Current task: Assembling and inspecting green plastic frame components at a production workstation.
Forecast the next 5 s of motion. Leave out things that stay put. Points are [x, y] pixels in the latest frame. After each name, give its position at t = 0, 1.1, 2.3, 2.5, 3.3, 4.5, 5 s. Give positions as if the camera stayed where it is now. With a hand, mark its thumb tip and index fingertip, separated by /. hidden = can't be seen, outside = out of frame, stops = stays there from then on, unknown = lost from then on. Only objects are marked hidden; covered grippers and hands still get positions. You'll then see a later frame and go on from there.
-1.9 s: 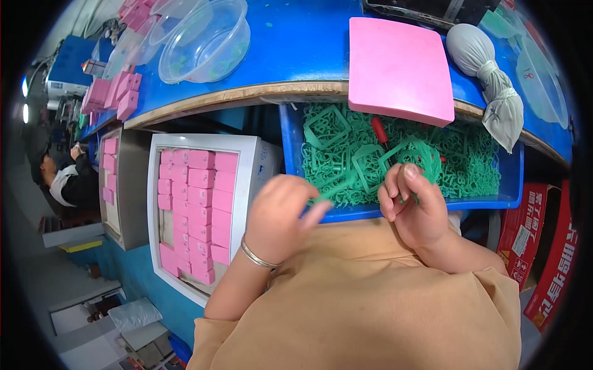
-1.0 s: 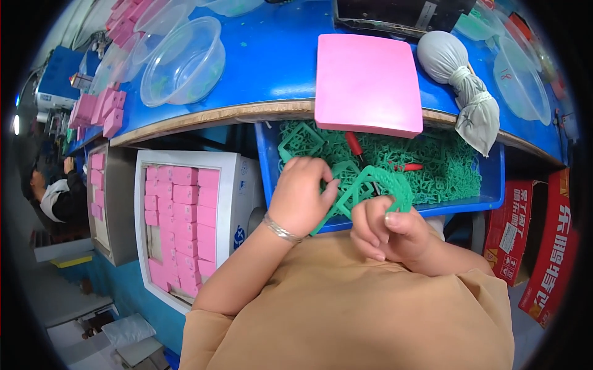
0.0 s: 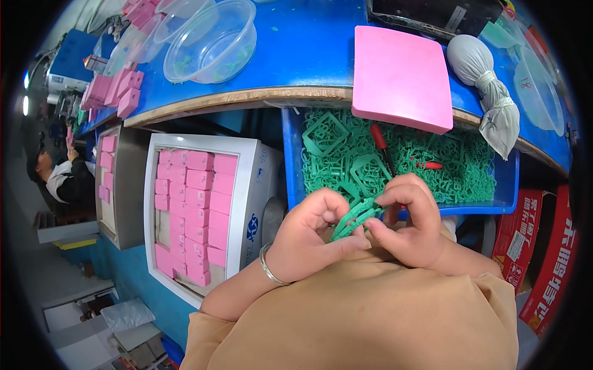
green plastic frame: [350, 219] [370, 217] [369, 217] [369, 216] [356, 206] [350, 203] [361, 215]
green plastic frame: [359, 220] [376, 220] [374, 217] [374, 217] [362, 204] [358, 202] [363, 209]
left hand: [362, 241]/[348, 218] [353, 242]/[365, 229] [362, 256]/[381, 222] [361, 255]/[380, 222] [325, 208]/[347, 213] [323, 201]/[341, 203] [341, 220]/[346, 191]
right hand: [370, 222]/[384, 201] [378, 212]/[377, 189] [367, 204]/[363, 194] [368, 203]/[363, 192] [388, 194]/[372, 193] [373, 238]/[363, 212] [377, 228]/[378, 210]

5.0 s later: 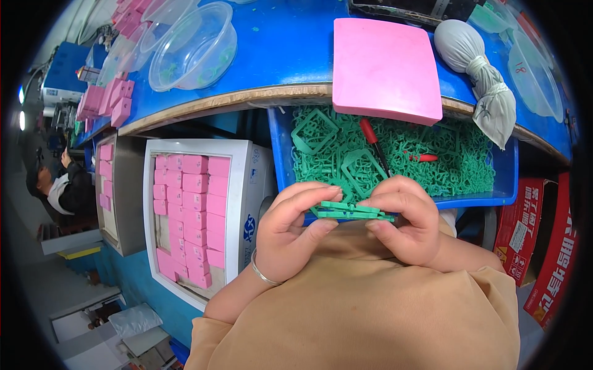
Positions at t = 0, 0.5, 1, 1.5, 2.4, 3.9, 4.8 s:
green plastic frame: [350, 214] [348, 207] [355, 210] [337, 196] [340, 197] [334, 191] [347, 203]
green plastic frame: [352, 207] [351, 204] [358, 207] [343, 197] [345, 198] [389, 177] [353, 200]
left hand: [330, 219]/[333, 190] [323, 208]/[325, 176] [330, 215]/[337, 190] [315, 201]/[320, 213] [309, 199]/[330, 192] [308, 197]/[325, 186] [339, 215]/[350, 210]
right hand: [367, 226]/[366, 208] [373, 190]/[359, 197] [376, 185]/[361, 184] [367, 192]/[360, 207] [368, 196]/[367, 205] [406, 166]/[392, 160] [357, 200]/[351, 167]

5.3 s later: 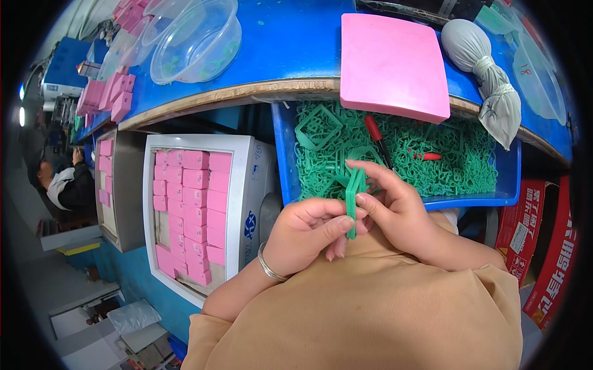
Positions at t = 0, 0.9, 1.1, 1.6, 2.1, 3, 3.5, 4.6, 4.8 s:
green plastic frame: [352, 203] [350, 215] [351, 217] [348, 220] [344, 223] [343, 217] [341, 218] [342, 210] [338, 205]
green plastic frame: [358, 200] [351, 210] [351, 213] [350, 214] [346, 218] [343, 210] [342, 211] [347, 207] [343, 203]
left hand: [346, 219]/[359, 212] [315, 219]/[328, 206] [320, 227]/[330, 207] [322, 227]/[334, 206] [331, 232]/[336, 206] [322, 227]/[327, 209] [319, 227]/[327, 206] [331, 220]/[337, 203] [321, 214]/[328, 203]
right hand: [359, 200]/[352, 165] [369, 221]/[368, 202] [370, 222]/[368, 203] [365, 221]/[363, 201] [362, 224]/[358, 207] [369, 211]/[360, 196] [365, 212]/[359, 200] [355, 247]/[352, 235] [358, 243]/[360, 218]

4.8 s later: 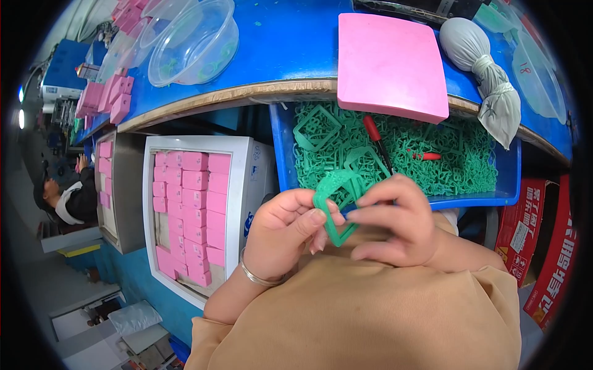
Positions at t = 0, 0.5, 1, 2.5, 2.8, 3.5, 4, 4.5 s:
green plastic frame: [337, 206] [345, 220] [345, 218] [344, 216] [343, 214] [343, 210] [344, 207] [342, 200]
green plastic frame: [342, 204] [352, 216] [352, 214] [349, 212] [349, 211] [350, 208] [350, 205] [348, 198]
left hand: [320, 215]/[327, 205] [307, 216]/[324, 213] [306, 207]/[322, 210] [306, 212]/[316, 213] [306, 212]/[318, 211] [308, 208]/[319, 202] [314, 206]/[324, 193] [314, 209]/[319, 186]
right hand: [357, 244]/[359, 219] [403, 202]/[367, 214] [395, 188]/[371, 219] [375, 205]/[382, 223] [374, 211]/[384, 222] [374, 216]/[386, 221] [374, 210]/[384, 218] [365, 201]/[360, 199]

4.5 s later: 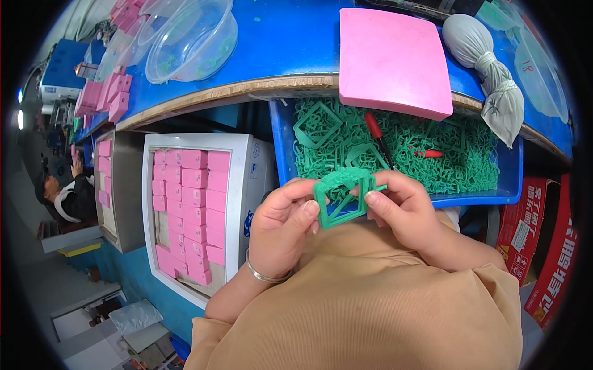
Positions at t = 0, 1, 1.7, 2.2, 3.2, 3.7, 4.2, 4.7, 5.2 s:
green plastic frame: [343, 198] [357, 220] [343, 181] [345, 184] [351, 190] [351, 192] [352, 192] [347, 184] [348, 184]
green plastic frame: [348, 196] [360, 213] [348, 182] [351, 185] [357, 189] [357, 190] [358, 190] [354, 185] [355, 185]
left hand: [314, 207]/[319, 184] [326, 220]/[338, 201] [333, 218]/[337, 211] [335, 221]/[337, 215] [342, 224]/[338, 218] unknown
right hand: [366, 199]/[361, 197] [365, 221]/[368, 203] [383, 186]/[376, 191] [382, 190]/[382, 199] [373, 197]/[357, 190] [375, 196]/[358, 191] [375, 200]/[357, 190] [384, 196]/[351, 180] [382, 193]/[352, 182]

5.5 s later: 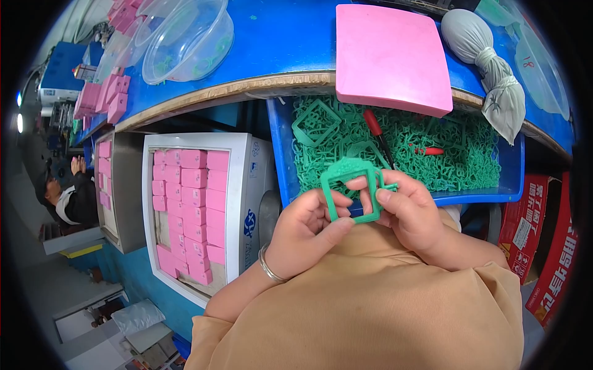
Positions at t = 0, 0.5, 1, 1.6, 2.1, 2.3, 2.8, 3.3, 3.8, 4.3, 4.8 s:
green plastic frame: [350, 192] [353, 205] [354, 217] [352, 217] [352, 217] [352, 219] [351, 218] [352, 218] [353, 218] [347, 208] [334, 206]
green plastic frame: [355, 190] [359, 199] [357, 210] [356, 210] [356, 211] [356, 212] [355, 212] [355, 212] [356, 212] [354, 203] [358, 194]
left hand: [348, 223]/[347, 211] [332, 210]/[336, 207] [344, 217]/[351, 211] [344, 215]/[352, 212] [345, 216]/[351, 213] [343, 215]/[351, 213] [342, 215]/[350, 214] [342, 215]/[351, 215] [344, 215]/[350, 215] [332, 209]/[339, 185] [321, 205]/[325, 180]
right hand: [378, 194]/[353, 185] [373, 200]/[362, 178] [366, 210]/[353, 196] [366, 210]/[353, 198] [364, 211]/[349, 199] [363, 213]/[349, 197] [364, 213]/[348, 199] [363, 213]/[347, 199] [366, 213]/[348, 201] [382, 190]/[363, 178] [381, 181]/[370, 166]

